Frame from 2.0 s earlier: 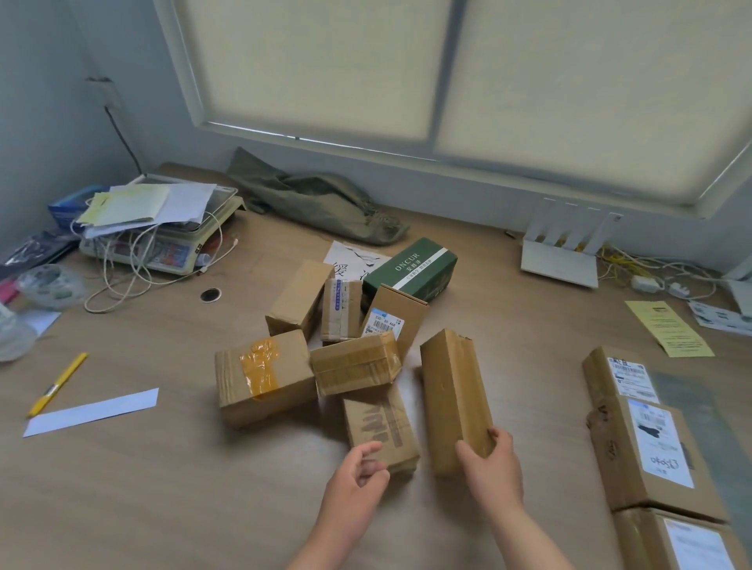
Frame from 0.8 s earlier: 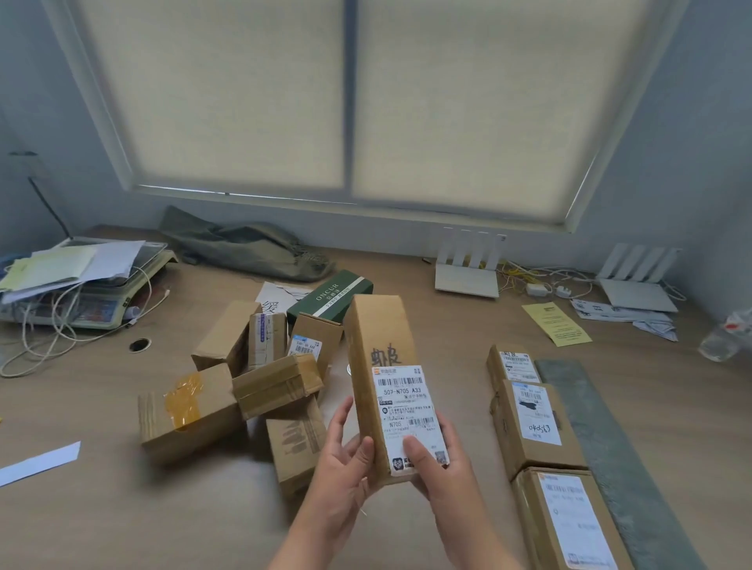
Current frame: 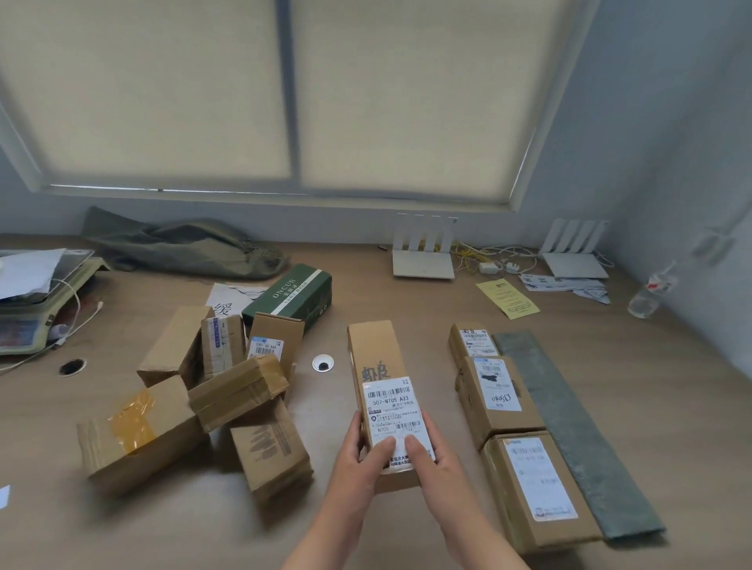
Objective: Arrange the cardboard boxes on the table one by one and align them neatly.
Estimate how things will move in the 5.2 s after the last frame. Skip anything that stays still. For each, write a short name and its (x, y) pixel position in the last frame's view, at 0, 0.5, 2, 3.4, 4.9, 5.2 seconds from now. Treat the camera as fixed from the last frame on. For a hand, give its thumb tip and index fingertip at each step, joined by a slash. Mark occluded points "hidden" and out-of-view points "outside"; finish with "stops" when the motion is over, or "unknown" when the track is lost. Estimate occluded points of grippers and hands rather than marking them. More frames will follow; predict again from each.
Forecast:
long narrow cardboard box: (389, 403) (422, 404) (465, 476) (479, 481) stops
small cardboard box with printed side and red-cornered label: (271, 452) (271, 452) (271, 452) (271, 452) (306, 447) (308, 452)
left hand: (400, 446)/(387, 407) (433, 433)/(427, 408) (487, 526)/(458, 477) (299, 496)/(284, 467) (293, 472)/(275, 440) (290, 474)/(305, 447)
right hand: (405, 440)/(405, 407) (446, 431)/(435, 405) (484, 516)/(481, 471) (343, 484)/(343, 451) (309, 468)/(316, 441) (318, 461)/(334, 437)

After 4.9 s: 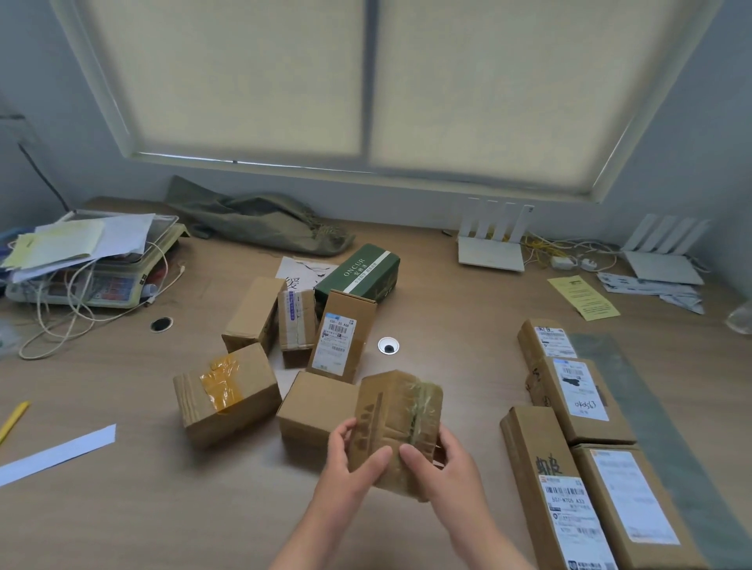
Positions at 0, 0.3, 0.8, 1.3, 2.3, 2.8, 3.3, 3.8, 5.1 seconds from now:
small cardboard box with printed side and red-cornered label: (396, 431) (400, 437) (415, 429) (436, 430) (499, 352) (502, 366) (516, 378) stops
left hand: (393, 456)/(365, 420) (390, 458)/(395, 431) (383, 431)/(389, 406) (430, 450)/(421, 409) (493, 362)/(484, 354) (499, 372)/(498, 364) (513, 386)/(501, 373) (450, 420)/(443, 398) (281, 432)/(276, 405)
right hand: (402, 453)/(408, 427) (418, 449)/(428, 426) (428, 467)/(452, 413) (451, 464)/(470, 419) (531, 356)/(525, 340) (534, 372)/(527, 371) (546, 388)/(537, 386) (482, 403)/(475, 390) (340, 427)/(362, 411)

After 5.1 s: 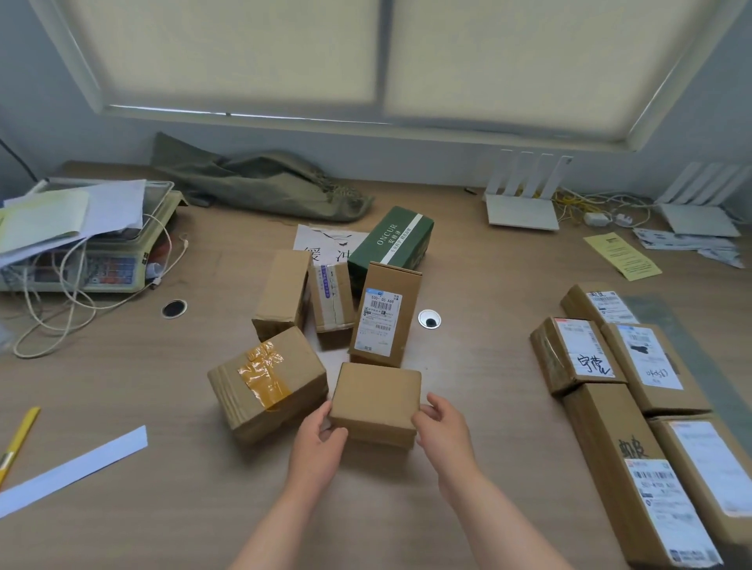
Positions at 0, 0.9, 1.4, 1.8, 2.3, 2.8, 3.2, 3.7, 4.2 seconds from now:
cardboard box with clear tape and handwritten label: (376, 403) (472, 403) (496, 423) (507, 422) (539, 430) (557, 428) (549, 425) (560, 424) (567, 429)
left hand: (344, 429)/(332, 398) (460, 415)/(434, 414) (485, 418)/(468, 411) (499, 422)/(475, 391) (550, 440)/(530, 410) (569, 469)/(568, 423) (559, 462)/(554, 414) (570, 461)/(557, 412) (514, 452)/(483, 418)
right hand: (413, 421)/(427, 398) (547, 409)/(530, 403) (572, 430)/(560, 434) (569, 461)/(569, 413) (597, 451)/(588, 455) (613, 454)/(603, 426) (602, 454)/(591, 436) (601, 456)/(587, 443) (546, 440)/(533, 414)

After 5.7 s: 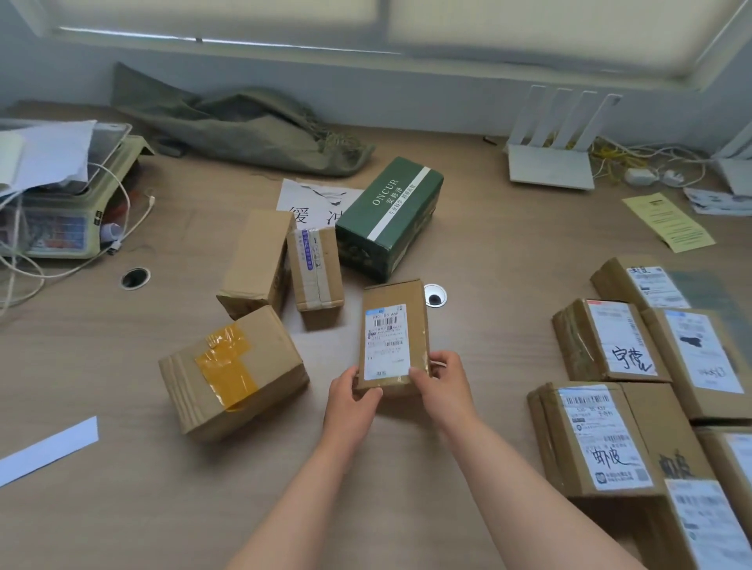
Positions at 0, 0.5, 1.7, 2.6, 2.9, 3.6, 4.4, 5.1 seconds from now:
flat cardboard box with blue-cornered label: (392, 336) (455, 422) (517, 460) stops
cardboard box with orange tape: (233, 371) (233, 371) (233, 371) (233, 371) (233, 371) (240, 389) (363, 476) (435, 479)
left hand: (382, 389)/(368, 365) (430, 474)/(416, 434) (500, 521)/(505, 461) (312, 459)/(293, 416) (186, 436)/(175, 402) (177, 428)/(170, 401) (263, 519)/(279, 480) (372, 536)/(338, 465)
right hand: (412, 371)/(425, 356) (496, 493)/(501, 459) (549, 522)/(549, 509) (402, 458)/(402, 438) (321, 410)/(330, 380) (277, 389)/(278, 372) (442, 501)/(427, 474) (519, 514)/(516, 454)

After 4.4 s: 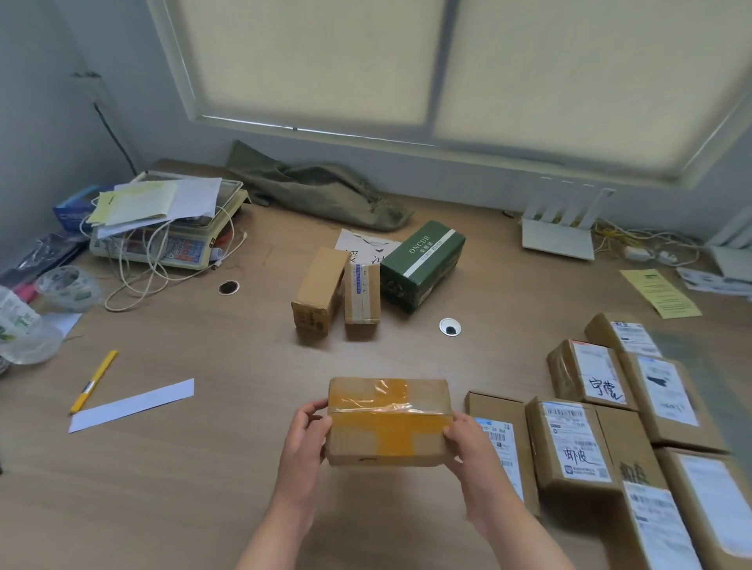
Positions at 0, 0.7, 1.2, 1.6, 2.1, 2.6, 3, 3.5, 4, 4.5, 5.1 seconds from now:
cardboard box with orange tape: (389, 420) (437, 426) (437, 428) (461, 391) (515, 329) (522, 350) (533, 357) (539, 357) stops
small cardboard box with purple-printed tape: (362, 294) (362, 294) (362, 294) (362, 294) (362, 294) (362, 294) (362, 294) (362, 294) (362, 294) (364, 293) (367, 320)
left hand: (331, 416)/(338, 403) (396, 429)/(375, 403) (422, 456)/(401, 435) (454, 419)/(430, 384) (520, 346)/(499, 316) (533, 360)/(520, 342) (544, 373)/(533, 353) (522, 359)/(490, 337) (386, 318)/(370, 299) (367, 309)/(355, 297) (355, 343)/(350, 324)
right hand: (440, 430)/(432, 418) (488, 439)/(491, 406) (469, 429)/(510, 392) (483, 395)/(502, 368) (545, 332)/(540, 314) (547, 351)/(546, 346) (564, 364)/(558, 363) (541, 353)/(537, 339) (424, 331)/(423, 318) (368, 313)/(371, 293) (378, 338)/(380, 326)

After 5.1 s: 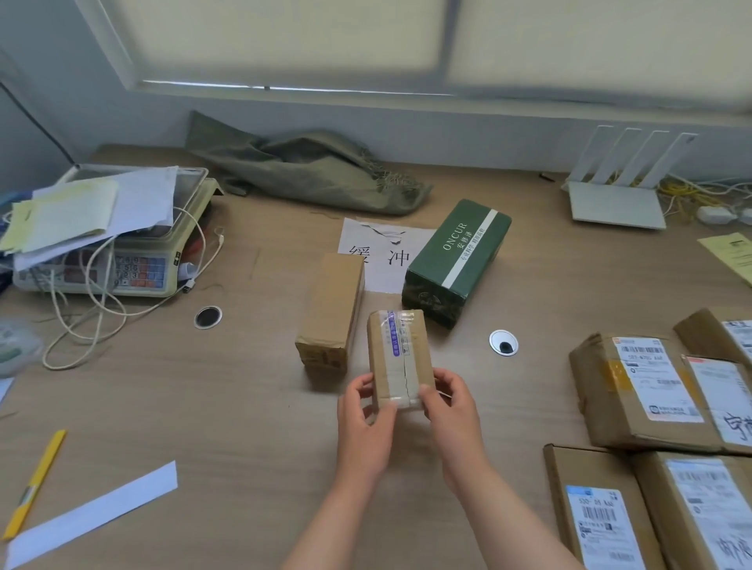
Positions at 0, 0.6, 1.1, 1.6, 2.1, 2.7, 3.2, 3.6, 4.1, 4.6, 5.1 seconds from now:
small cardboard box with purple-printed tape: (401, 358) (457, 451) (515, 476) (531, 490) (563, 473) (572, 393) (554, 377) (564, 382) (570, 381) stops
green ONCUR box: (457, 260) (457, 260) (457, 260) (457, 260) (457, 260) (457, 260) (457, 260) (457, 260) (457, 260) (457, 259) (449, 276)
left hand: (393, 405)/(382, 378) (433, 510)/(441, 459) (571, 567)/(543, 501) (529, 491)/(467, 437) (599, 551)/(523, 478) (574, 426)/(549, 396) (568, 399)/(536, 384) (568, 407)/(549, 388) (481, 336)/(478, 310) (431, 275)/(407, 254) (426, 300)/(434, 281)
right hand: (424, 393)/(424, 373) (509, 498)/(476, 474) outside/(583, 482) outside/(589, 476) (642, 504)/(646, 445) (613, 417)/(598, 386) (580, 410)/(573, 394) (576, 420)/(571, 398) (543, 369)/(535, 342) (472, 306)/(463, 279) (482, 321)/(478, 318)

